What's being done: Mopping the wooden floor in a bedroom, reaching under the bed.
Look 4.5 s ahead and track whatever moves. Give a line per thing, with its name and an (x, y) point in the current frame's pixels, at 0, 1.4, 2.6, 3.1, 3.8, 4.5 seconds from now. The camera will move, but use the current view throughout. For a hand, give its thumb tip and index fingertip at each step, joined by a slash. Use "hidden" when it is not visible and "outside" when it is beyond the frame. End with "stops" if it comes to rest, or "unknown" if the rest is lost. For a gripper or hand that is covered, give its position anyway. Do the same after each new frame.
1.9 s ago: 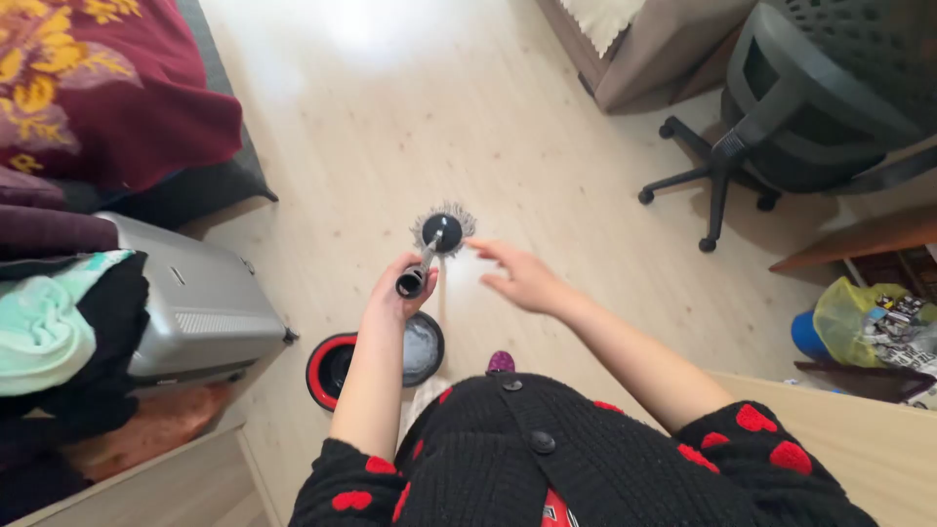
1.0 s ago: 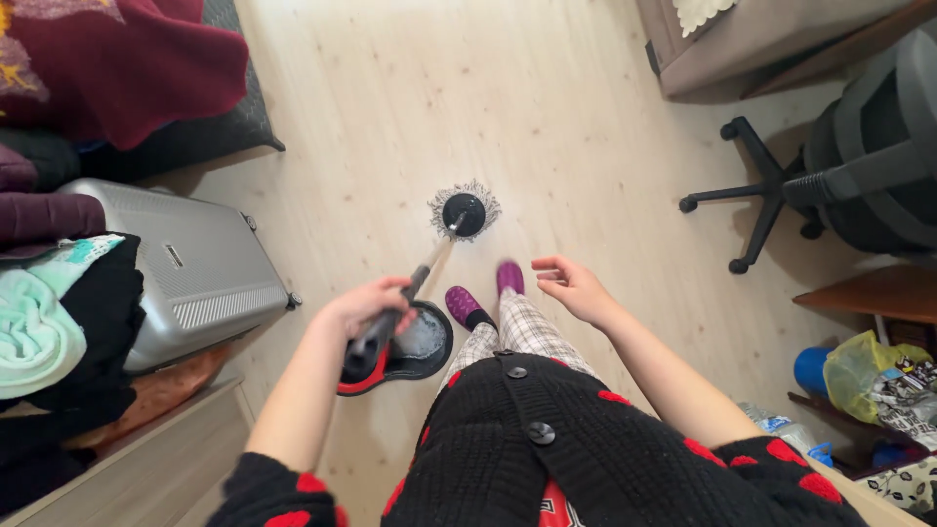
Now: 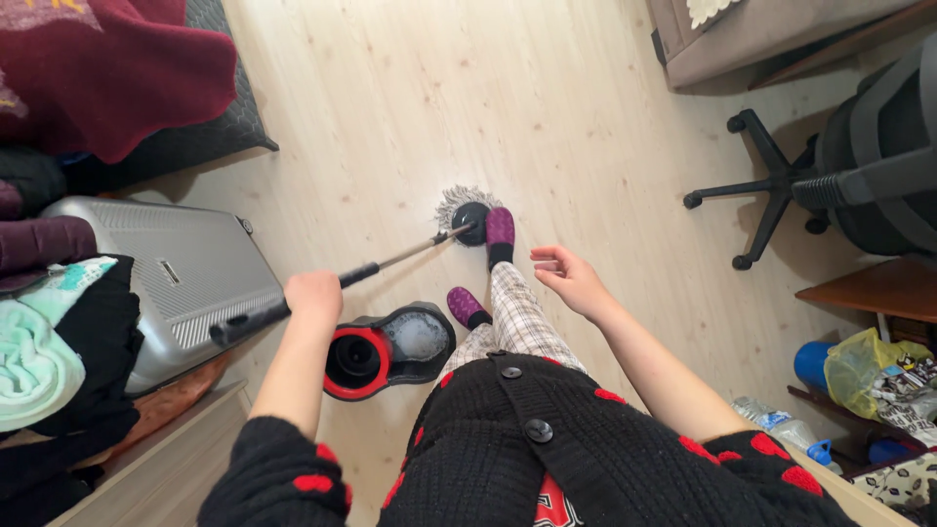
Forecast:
spin mop with black handle and round grey head: (395, 259) outside outside outside outside outside
left hand: (327, 291)/(327, 292) outside outside outside outside outside
right hand: (539, 273)/(533, 254) outside outside outside outside outside

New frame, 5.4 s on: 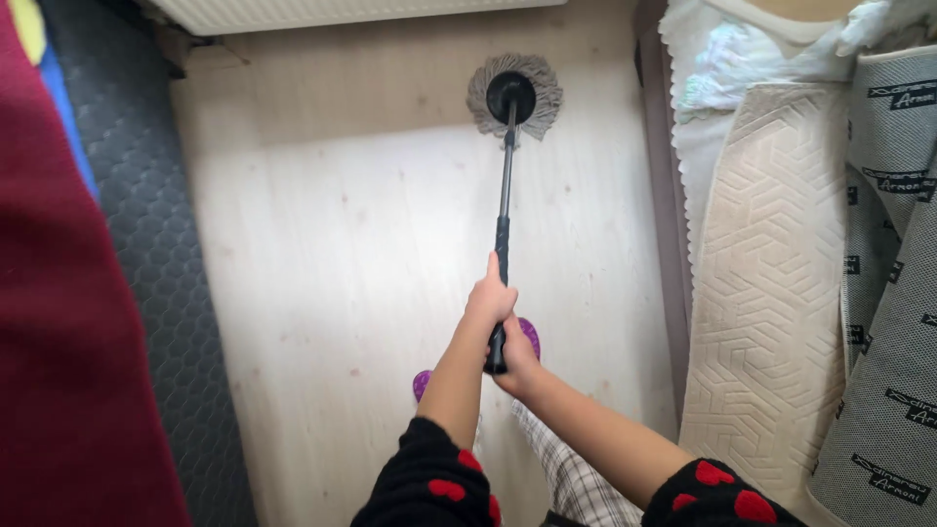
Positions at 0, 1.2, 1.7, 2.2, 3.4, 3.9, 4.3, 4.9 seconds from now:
spin mop with black handle and round grey head: (505, 198) (477, 182) (658, 119) (578, 118) (258, 145) (231, 144) (255, 233) (250, 141)
left hand: (509, 294)/(488, 252) (526, 253)/(480, 233) (636, 207)/(620, 160) (579, 207)/(558, 174) (311, 244)/(282, 215) (309, 229)/(279, 220) (361, 276)/(324, 283) (341, 198)/(298, 195)
right hand: (506, 307)/(487, 325) (542, 272)/(528, 265) (653, 220)/(635, 213) (590, 218)/(568, 234) (300, 252)/(287, 273) (306, 246)/(308, 235) (358, 278)/(356, 278) (340, 205)/(336, 204)

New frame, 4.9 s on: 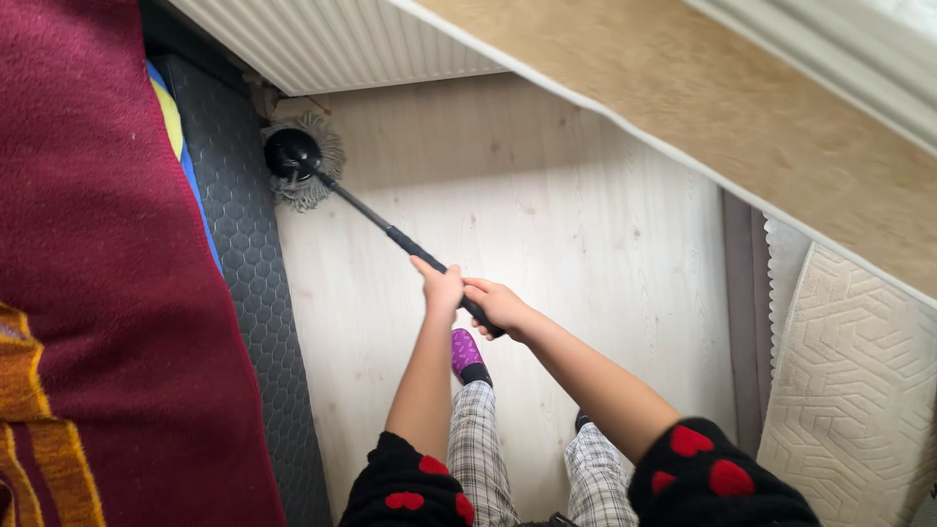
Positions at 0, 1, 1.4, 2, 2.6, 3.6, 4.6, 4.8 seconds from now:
spin mop with black handle and round grey head: (375, 220) (733, 248) (728, 260) (776, 199) (754, 274) (780, 447) (674, 403) (751, 429)
left hand: (452, 267)/(407, 261) (669, 286)/(652, 277) (687, 371)/(658, 365) (737, 299)/(712, 284) (736, 348)/(716, 334) (720, 488)/(718, 449) (683, 476)/(648, 428) (731, 503)/(708, 449)
right hand: (467, 289)/(456, 282) (744, 257)/(734, 249) (740, 394)/(724, 377) (749, 287)/(740, 286) (747, 376)/(729, 388) outside/(698, 522) outside outside

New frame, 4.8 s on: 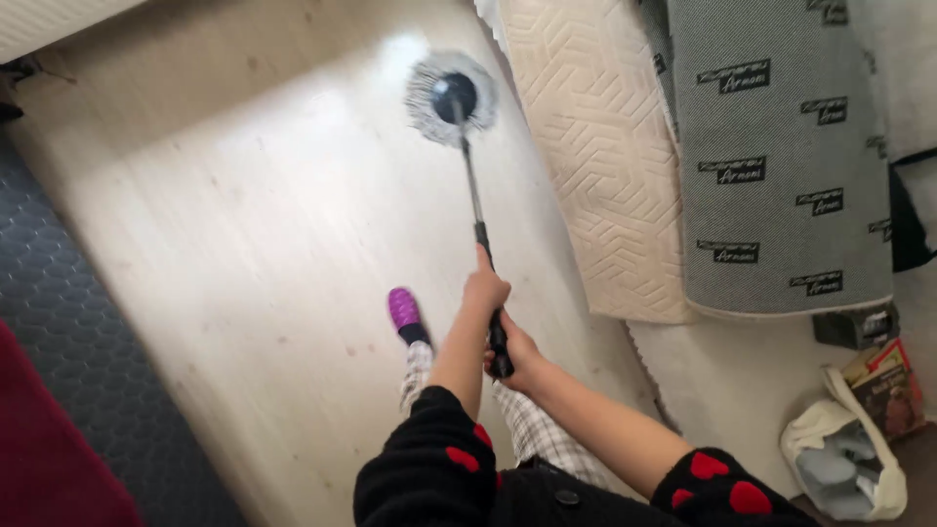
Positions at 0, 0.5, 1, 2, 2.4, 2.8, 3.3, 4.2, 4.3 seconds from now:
spin mop with black handle and round grey head: (476, 202) (428, 231) (194, 343) (392, 271) (313, 335) (332, 488) outside outside outside
left hand: (499, 285)/(469, 245) (443, 299)/(430, 264) (269, 384)/(237, 370) (458, 319)/(416, 296) (378, 379)/(348, 356) (412, 483)/(380, 487) (454, 464)/(430, 489) (514, 525)/outside outside
right hand: (502, 313)/(484, 332) (438, 328)/(413, 351) (278, 406)/(286, 437) (472, 345)/(472, 376) (397, 390)/(396, 414) (442, 484)/(468, 498) (474, 483)/(509, 487) outside outside

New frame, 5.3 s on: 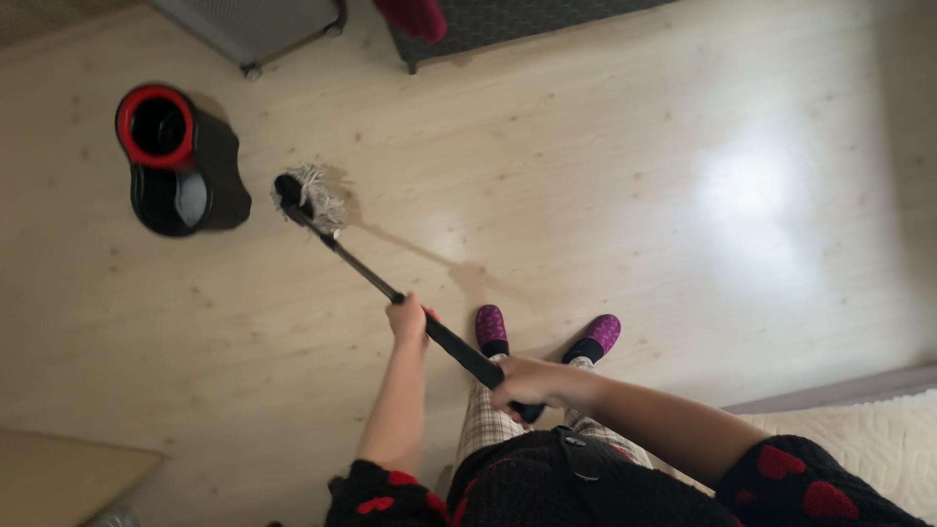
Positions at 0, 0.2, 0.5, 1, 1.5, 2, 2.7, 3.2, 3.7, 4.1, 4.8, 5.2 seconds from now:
spin mop with black handle and round grey head: (381, 285) (428, 271) (547, 245) (798, 239) (856, 109) (874, 60) (859, 70) (893, 78) (900, 87) (866, 58) (804, 52) (799, 59)
left hand: (416, 292)/(416, 301) (451, 280)/(450, 289) (564, 278)/(544, 280) (778, 321)/(741, 282) (799, 196)/(781, 174) (820, 144)/(794, 132) (799, 146)/(781, 126) (829, 146)/(803, 136) (837, 169)/(826, 136) (794, 146)/(796, 115) (746, 127)/(749, 103) (740, 132)/(744, 108)
right hand: (494, 406)/(498, 401) (523, 398)/(525, 392) (654, 414)/(656, 407) (792, 378)/(778, 375) (800, 200)/(822, 190) (812, 149)/(836, 140) (787, 155)/(812, 145) (828, 165)/(839, 157) (842, 197)/(839, 177) (793, 167)/(793, 153) (739, 132)/(762, 116) (761, 146)/(810, 127)

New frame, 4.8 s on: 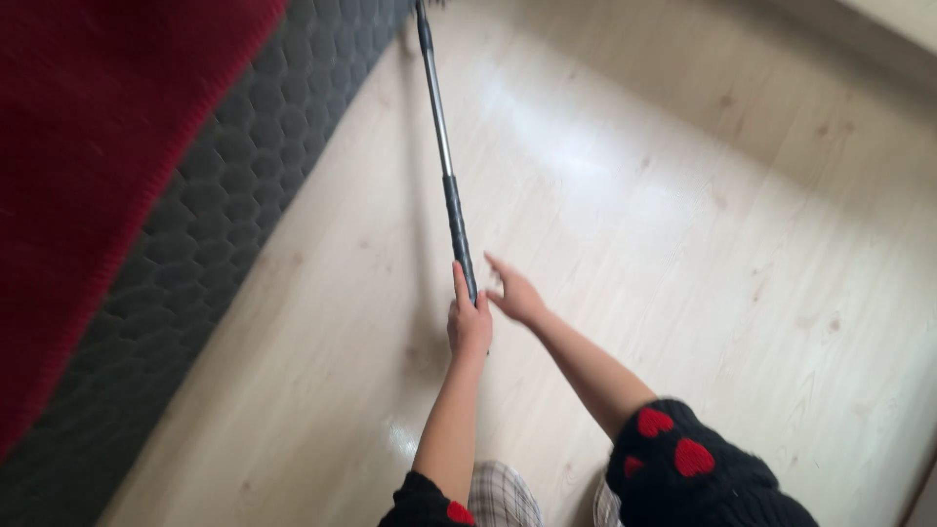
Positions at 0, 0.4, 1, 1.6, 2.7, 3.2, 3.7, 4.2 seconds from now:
spin mop with black handle and round grey head: (445, 161) (453, 161) (421, 49) hidden (385, 142) (384, 63) (386, 208) (433, 236)
left hand: (484, 293)/(455, 264) (487, 292)/(459, 266) (455, 147)/(425, 122) (354, 98)/(335, 110) (360, 115)/(364, 124) (382, 113)/(372, 117) (426, 352)/(399, 344) (444, 458)/(423, 452)
right hand: (485, 294)/(489, 251) (528, 269)/(554, 199) (492, 241)/(564, 187) (478, 249)/(550, 197) (486, 243)/(559, 190) (487, 250)/(556, 195) (482, 248)/(553, 195) (509, 261)/(546, 221)

